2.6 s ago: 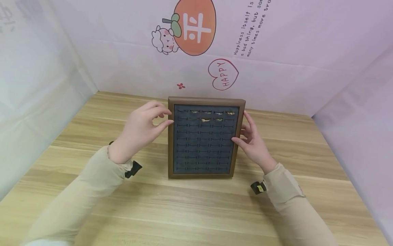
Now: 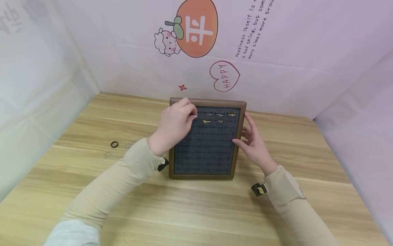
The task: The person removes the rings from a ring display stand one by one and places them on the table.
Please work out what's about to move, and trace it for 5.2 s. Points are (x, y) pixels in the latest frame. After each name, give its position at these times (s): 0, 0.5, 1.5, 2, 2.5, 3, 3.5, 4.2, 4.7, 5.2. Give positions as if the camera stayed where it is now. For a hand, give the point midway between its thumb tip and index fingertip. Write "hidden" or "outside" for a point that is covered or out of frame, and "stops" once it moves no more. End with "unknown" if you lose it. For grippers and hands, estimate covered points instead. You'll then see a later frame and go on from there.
thin gold ring: (196, 115) (195, 116) (190, 120) (172, 124) (154, 128) (139, 133) (125, 144) (120, 151) (121, 155) (121, 156)
left hand: (200, 115) (199, 116) (192, 123) (175, 126) (157, 131) (142, 137) (128, 148) (123, 157) stops

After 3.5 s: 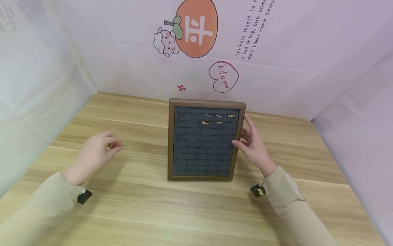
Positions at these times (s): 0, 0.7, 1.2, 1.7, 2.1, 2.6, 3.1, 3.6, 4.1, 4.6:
thin gold ring: (123, 144) (118, 152) (118, 156) stops
left hand: (126, 148) (121, 158) (122, 159) (122, 160) (121, 161) (120, 158) (119, 151) (131, 144) (149, 136) (171, 134)

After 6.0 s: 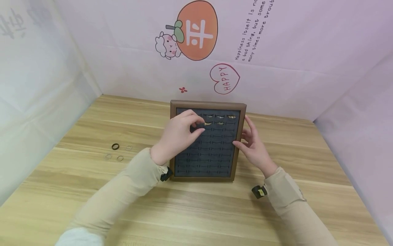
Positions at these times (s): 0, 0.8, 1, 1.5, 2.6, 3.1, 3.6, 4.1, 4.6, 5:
thick gold ring: (208, 124) (208, 124) (208, 124) (207, 124) (206, 127) (203, 128) (192, 131) (175, 134) (159, 136) (147, 137)
left hand: (208, 127) (211, 125) (210, 125) (210, 127) (208, 132) (206, 134) (195, 138) (180, 139) (164, 140) (153, 142)

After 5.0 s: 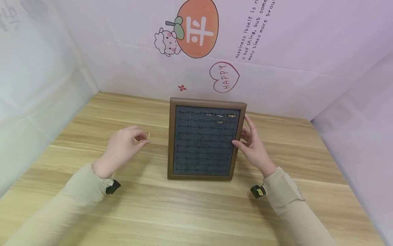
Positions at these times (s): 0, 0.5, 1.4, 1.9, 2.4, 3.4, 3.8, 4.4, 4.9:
thick gold ring: (146, 136) (137, 139) (137, 145) stops
left hand: (152, 140) (139, 142) (140, 148) (140, 149) (140, 150) (145, 134) (149, 126) (164, 121) (182, 119)

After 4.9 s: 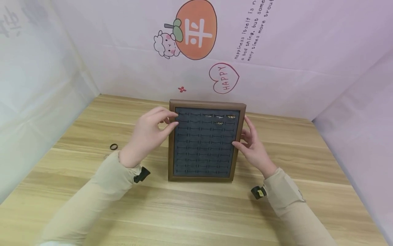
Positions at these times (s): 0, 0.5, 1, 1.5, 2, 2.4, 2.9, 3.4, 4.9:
thin metal ring: (208, 116) (208, 116) (208, 116) (208, 116) (208, 117) (208, 117) (208, 117) (208, 118) (180, 130)
left hand: (181, 121) (202, 119) (208, 118) (211, 118) (212, 119) (211, 119) (211, 120) (211, 122) (183, 135)

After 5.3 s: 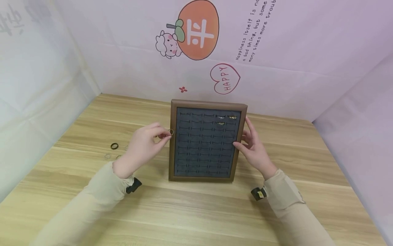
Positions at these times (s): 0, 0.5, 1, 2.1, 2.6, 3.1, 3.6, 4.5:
thin metal ring: (171, 133) (156, 137) (142, 144) (138, 157) (137, 159) stops
left hand: (174, 137) (160, 141) (146, 148) (141, 160) (140, 162) (139, 163) (140, 159) (146, 138)

